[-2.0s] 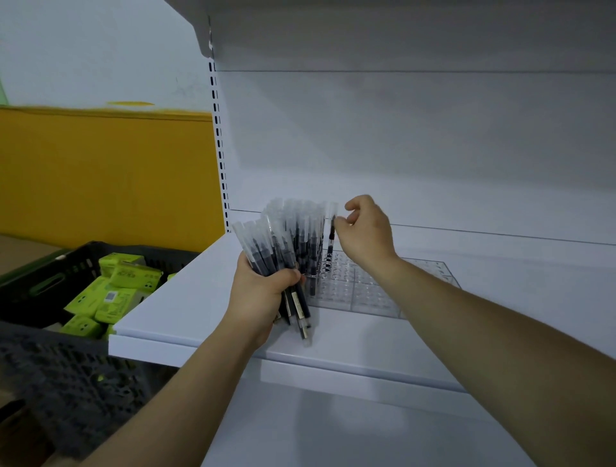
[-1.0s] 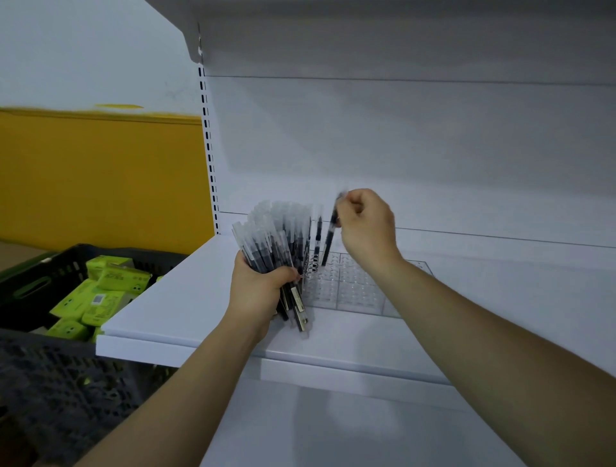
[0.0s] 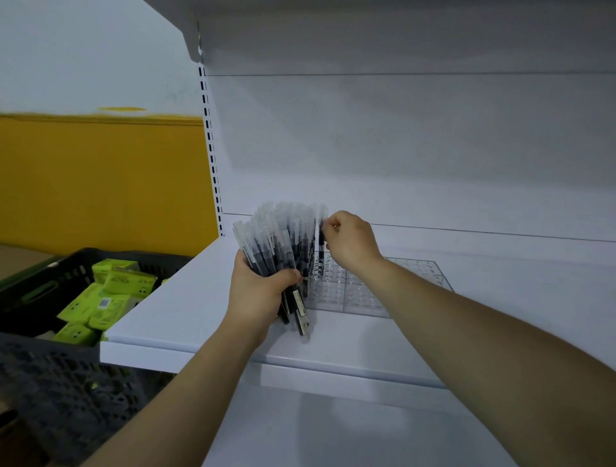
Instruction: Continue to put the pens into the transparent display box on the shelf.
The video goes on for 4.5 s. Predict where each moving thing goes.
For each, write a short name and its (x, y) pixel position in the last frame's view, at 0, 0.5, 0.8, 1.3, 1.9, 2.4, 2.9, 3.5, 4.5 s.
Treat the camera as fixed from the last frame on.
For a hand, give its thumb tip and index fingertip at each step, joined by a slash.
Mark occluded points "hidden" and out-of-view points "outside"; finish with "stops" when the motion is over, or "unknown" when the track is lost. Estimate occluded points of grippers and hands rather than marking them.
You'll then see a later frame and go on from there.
black pen with frosted cap: hidden hidden (308, 266) (336, 227) (329, 226) (323, 243) (322, 244) hidden hidden
black pen with frosted cap: hidden hidden hidden hidden hidden hidden hidden (300, 263) (327, 224)
left hand: (297, 277)/(276, 248) (308, 275)/(289, 243) (308, 272)/(293, 239) (297, 270)/(280, 242) (298, 272)/(278, 243) (297, 269)/(280, 242) (298, 269)/(281, 243) (302, 264)/(284, 233) (289, 263)/(274, 239)
right hand: (328, 220)/(327, 230) (300, 228)/(300, 237) (302, 227)/(302, 239) (350, 193)/(344, 201) (338, 193)/(335, 199) (323, 220)/(324, 230) (323, 220)/(327, 229) (291, 230)/(290, 229) (336, 201)/(335, 204)

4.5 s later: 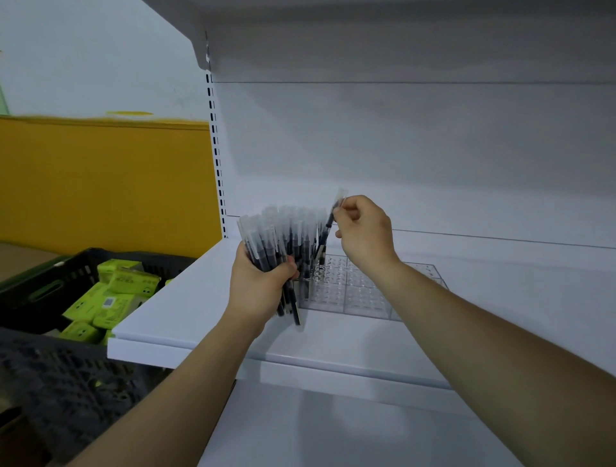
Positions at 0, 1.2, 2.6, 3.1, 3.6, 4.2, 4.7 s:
bunch of black pens with frosted caps: (271, 266) (273, 269) (263, 270) (267, 270) (279, 270) (259, 273) (267, 275)
black pen with frosted cap: hidden hidden (332, 236) (321, 250) hidden hidden hidden
black pen with frosted cap: hidden hidden hidden hidden (296, 267) (330, 233) (318, 261)
left hand: (292, 264)/(277, 241) (294, 267)/(294, 256) (284, 263)/(281, 260) (285, 266)/(285, 254) (303, 271)/(300, 255) (275, 269)/(278, 261) (279, 278)/(287, 267)
right hand: (338, 205)/(337, 207) (310, 219)/(309, 220) (349, 203)/(342, 191) (325, 220)/(316, 209) (290, 230)/(290, 225) (343, 200)/(343, 205) (323, 234)/(324, 238)

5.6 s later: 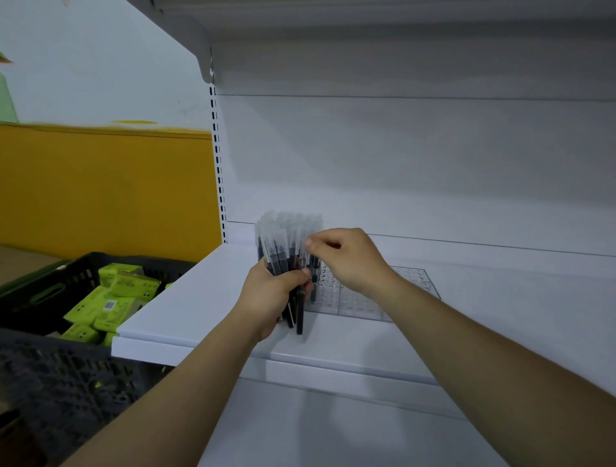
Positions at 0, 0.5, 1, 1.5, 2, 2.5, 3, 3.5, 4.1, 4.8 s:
bunch of black pens with frosted caps: (284, 274) (276, 269) (277, 273) (274, 273) (279, 273) (288, 271) (290, 265) (282, 271) (286, 274) (296, 271)
black pen with frosted cap: (304, 281) (349, 232) (336, 231) (338, 230) (331, 245) (330, 247) (330, 247) (330, 247) hidden hidden
black pen with frosted cap: hidden hidden hidden hidden hidden hidden (325, 252) (339, 236) (330, 250) hidden
left hand: (306, 271)/(308, 256) (295, 263)/(296, 266) (293, 272)/(301, 278) (294, 272)/(299, 272) (298, 271)/(304, 267) (309, 267)/(313, 265) (313, 262)/(317, 259) (296, 274)/(300, 272) (303, 270)/(310, 269) (317, 264)/(325, 260)
right hand: (306, 238)/(302, 239) (367, 195)/(368, 198) (341, 206)/(343, 199) (344, 208)/(345, 200) (333, 225)/(334, 219) (317, 224)/(314, 235) (326, 220)/(331, 233) (346, 210)/(344, 212) (330, 232)/(332, 237) (319, 230)/(322, 242)

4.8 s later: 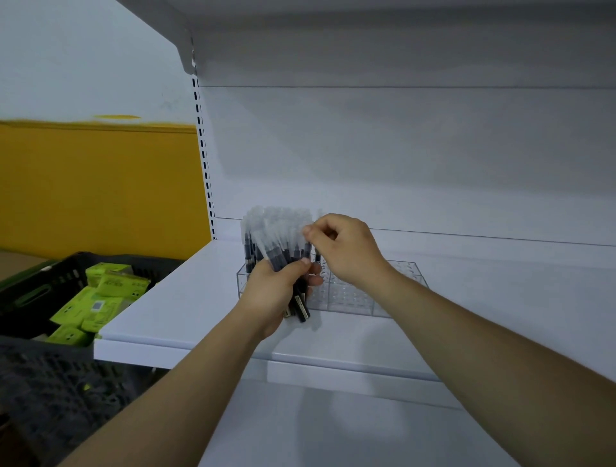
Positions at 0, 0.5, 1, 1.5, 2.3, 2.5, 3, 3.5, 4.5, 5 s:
bunch of black pens with frosted caps: (283, 268) (262, 267) (262, 268) (273, 269) (274, 264) (262, 266) (264, 268) (260, 269) (256, 267) (261, 269)
black pen with frosted cap: (307, 257) (325, 239) (323, 236) (317, 247) hidden hidden hidden hidden hidden hidden
black pen with frosted cap: hidden hidden hidden hidden (312, 253) (328, 235) (326, 236) (317, 249) hidden hidden
black pen with frosted cap: hidden hidden hidden hidden hidden hidden hidden hidden (318, 235) (318, 248)
left hand: (304, 259)/(313, 255) (278, 261)/(283, 259) (278, 266)/(284, 261) (289, 265)/(295, 262) (295, 257)/(297, 252) (280, 259)/(285, 259) (282, 256)/(282, 267) (274, 265)/(277, 274) (274, 254)/(281, 253) (277, 257)/(281, 259)
right hand: (305, 225)/(308, 237) (332, 211)/(336, 203) (327, 213)/(329, 205) (317, 228)/(318, 223) (316, 210)/(317, 222) (346, 194)/(346, 203) (330, 202)/(332, 205) (317, 225)/(318, 223) (332, 202)/(326, 211) (324, 221)/(322, 227)

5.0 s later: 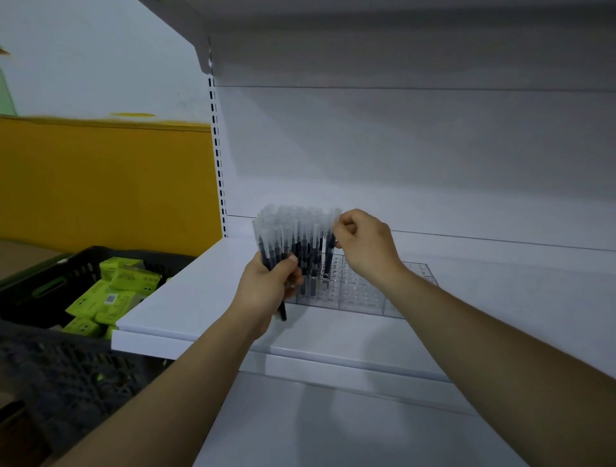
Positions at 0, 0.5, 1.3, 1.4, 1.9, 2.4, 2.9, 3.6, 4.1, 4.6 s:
bunch of black pens with frosted caps: (274, 267) (277, 270) (273, 270) (274, 270) (279, 270) (303, 272) (294, 274) (290, 277) (293, 273) (304, 274)
black pen with frosted cap: (330, 247) (326, 261) hidden hidden hidden hidden hidden hidden hidden hidden
black pen with frosted cap: hidden hidden (338, 234) (338, 236) (326, 261) hidden hidden hidden hidden hidden
black pen with frosted cap: hidden hidden hidden hidden hidden (324, 272) (367, 222) (344, 237) (339, 242) (342, 245)
left hand: (290, 255)/(294, 257) (286, 269)/(299, 271) (284, 254)/(292, 260) (282, 261)/(292, 258) (289, 260)/(298, 255) (318, 257)/(332, 260) (305, 257)/(316, 255) (302, 263)/(313, 264) (305, 261)/(319, 260) (319, 258)/(327, 264)
right hand: (336, 220)/(334, 227) (325, 232)/(329, 235) (351, 197)/(350, 208) (350, 196)/(349, 207) (330, 230)/(332, 241) (326, 231)/(326, 238) (379, 192)/(376, 201) (347, 215)/(346, 222) (341, 219)/(341, 227) (332, 221)/(339, 245)

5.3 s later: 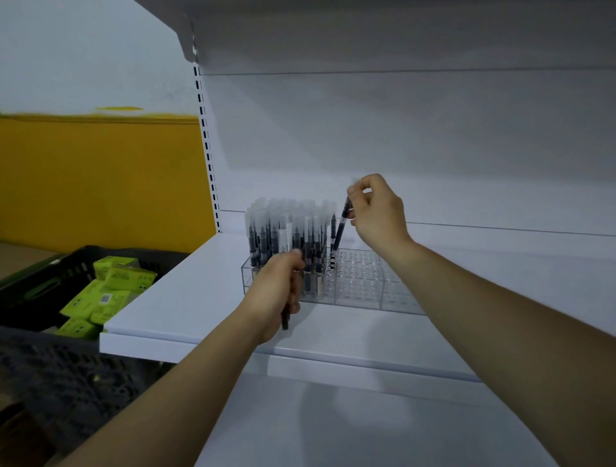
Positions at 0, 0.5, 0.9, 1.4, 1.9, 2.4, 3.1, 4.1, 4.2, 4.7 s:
black pen with frosted cap: (344, 219) (336, 235) (333, 238) hidden hidden hidden hidden hidden hidden hidden
black pen with frosted cap: hidden hidden (295, 262) (318, 257) (347, 223) (335, 239) hidden hidden hidden hidden
black pen with frosted cap: hidden hidden (285, 262) (304, 258) (286, 260) (292, 262) (327, 248) (337, 226) (335, 235) (334, 250)
left hand: (296, 257)/(304, 270) (296, 257)/(297, 264) (297, 258)/(302, 260) (313, 250)/(324, 247) (285, 254)/(305, 253) (290, 264)/(302, 259) (318, 264)/(321, 254) (318, 342)/(311, 310) stops
right hand: (351, 184)/(353, 190) (340, 208)/(344, 208) (333, 217)/(336, 216) (322, 218)/(328, 230) (357, 185)/(354, 197) (336, 211)/(337, 219) (328, 210)/(331, 223) (342, 190)/(342, 203) (339, 202)/(339, 213) (337, 221)/(341, 233)

